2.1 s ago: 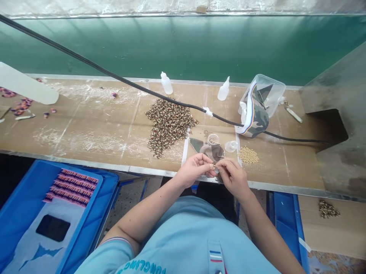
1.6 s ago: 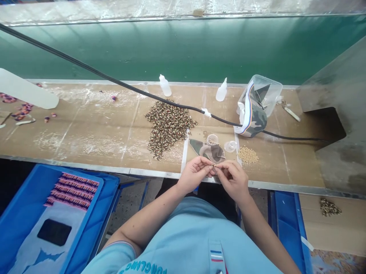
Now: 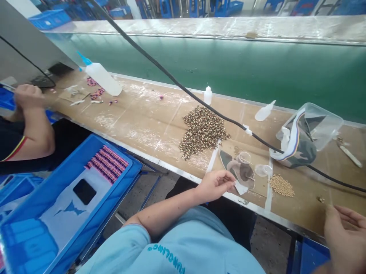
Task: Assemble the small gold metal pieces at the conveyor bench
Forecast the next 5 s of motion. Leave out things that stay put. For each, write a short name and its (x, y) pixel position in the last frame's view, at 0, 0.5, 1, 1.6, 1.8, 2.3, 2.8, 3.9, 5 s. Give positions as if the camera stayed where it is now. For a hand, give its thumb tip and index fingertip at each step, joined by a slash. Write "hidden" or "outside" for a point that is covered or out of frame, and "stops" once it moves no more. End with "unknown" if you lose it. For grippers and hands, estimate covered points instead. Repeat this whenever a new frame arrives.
thin wooden glue stick: hidden hidden hidden hidden hidden (244, 171) (244, 171) (249, 160) (242, 170)
left hand: (237, 184)/(236, 183) (197, 154)/(199, 155) (197, 155)/(201, 157) (236, 166)/(230, 163) (236, 167)/(230, 166) stops
right hand: (325, 203)/(325, 205) (291, 186)/(294, 188) (252, 166)/(249, 164) (249, 163)/(247, 165) (250, 164)/(248, 166) (255, 174)/(253, 176) (255, 174)/(253, 178) (253, 161)/(249, 163) (250, 174)/(246, 173)

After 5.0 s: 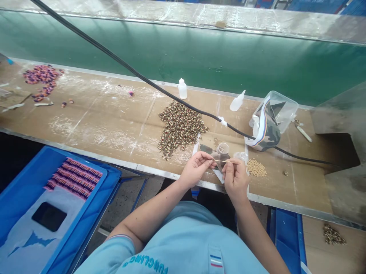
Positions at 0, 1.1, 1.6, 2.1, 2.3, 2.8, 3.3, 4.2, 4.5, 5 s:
small gold metal bell piece: (214, 160) (215, 162) (215, 162) (215, 163) (215, 162) (224, 167) (223, 168) (226, 172) stops
left hand: (215, 161)/(211, 160) (216, 162)/(211, 160) (215, 163)/(210, 161) (215, 163)/(211, 161) (215, 163)/(211, 160) (227, 169)/(220, 167) (225, 169)/(219, 167) (229, 173)/(222, 170) stops
right hand: (228, 163)/(225, 163) (260, 178)/(256, 179) (256, 176)/(252, 177) (255, 177)/(251, 176) (255, 175)/(250, 175) (234, 172)/(231, 174) (231, 171)/(228, 172) stops

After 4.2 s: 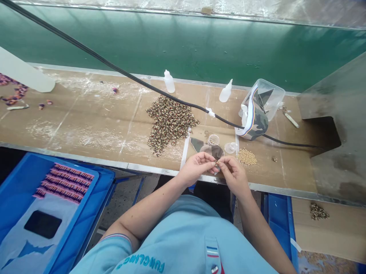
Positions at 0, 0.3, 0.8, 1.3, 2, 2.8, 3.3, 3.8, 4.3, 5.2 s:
right hand: (220, 163)/(218, 165) (219, 163)/(217, 164) (221, 164)/(218, 165) (221, 166)/(218, 165) (221, 166)/(219, 165) (221, 164)/(219, 165) (222, 165)/(220, 166) (221, 164)/(218, 166) (221, 170)/(217, 162) (220, 170)/(218, 168)

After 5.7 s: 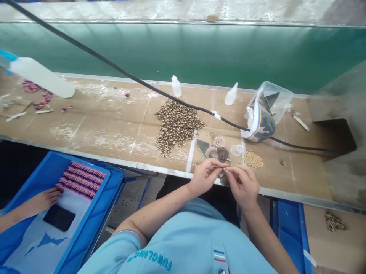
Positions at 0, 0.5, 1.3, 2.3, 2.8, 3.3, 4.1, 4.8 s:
small gold metal bell piece: (224, 169) (285, 165) (291, 168) stops
thin wooden glue stick: hidden hidden (219, 145) (220, 154) (219, 154) (221, 153) hidden hidden
left hand: (223, 170)/(222, 167) (177, 145)/(180, 146) (210, 151)/(207, 150) (212, 151)/(211, 151) (213, 152)/(211, 151) stops
right hand: (230, 170)/(228, 169) (286, 168)/(286, 167) (222, 149)/(219, 146) (228, 158)/(227, 158) (228, 157)/(226, 158) (231, 158)/(228, 157) (227, 148)/(225, 148) (257, 168)/(254, 170)

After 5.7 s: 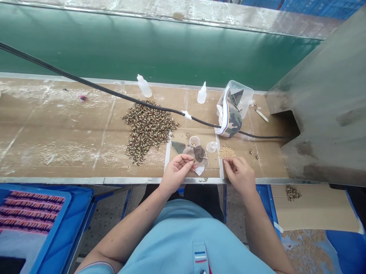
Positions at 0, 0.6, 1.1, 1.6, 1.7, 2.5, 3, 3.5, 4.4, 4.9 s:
right hand: (225, 161)/(224, 162) (224, 159)/(223, 161) (223, 161)/(221, 163) (203, 165)/(200, 164) (203, 166)/(200, 164) (203, 165)/(201, 167) (203, 166)/(200, 166) (203, 167)/(200, 167) (203, 167)/(199, 168) (206, 166)/(205, 167)

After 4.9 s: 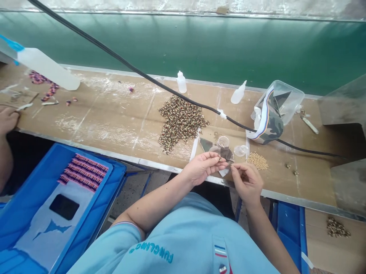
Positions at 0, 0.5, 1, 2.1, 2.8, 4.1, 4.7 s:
small gold metal bell piece: (221, 158) (213, 164) (205, 163) (217, 165) (217, 166) stops
left hand: (222, 158)/(218, 158) (215, 164)/(212, 163) (206, 164)/(204, 164) (218, 165)/(213, 164) stops
right hand: (233, 168)/(232, 168) (214, 176)/(211, 175) (206, 178)/(204, 177) (222, 166)/(220, 167) (222, 168)/(221, 171) stops

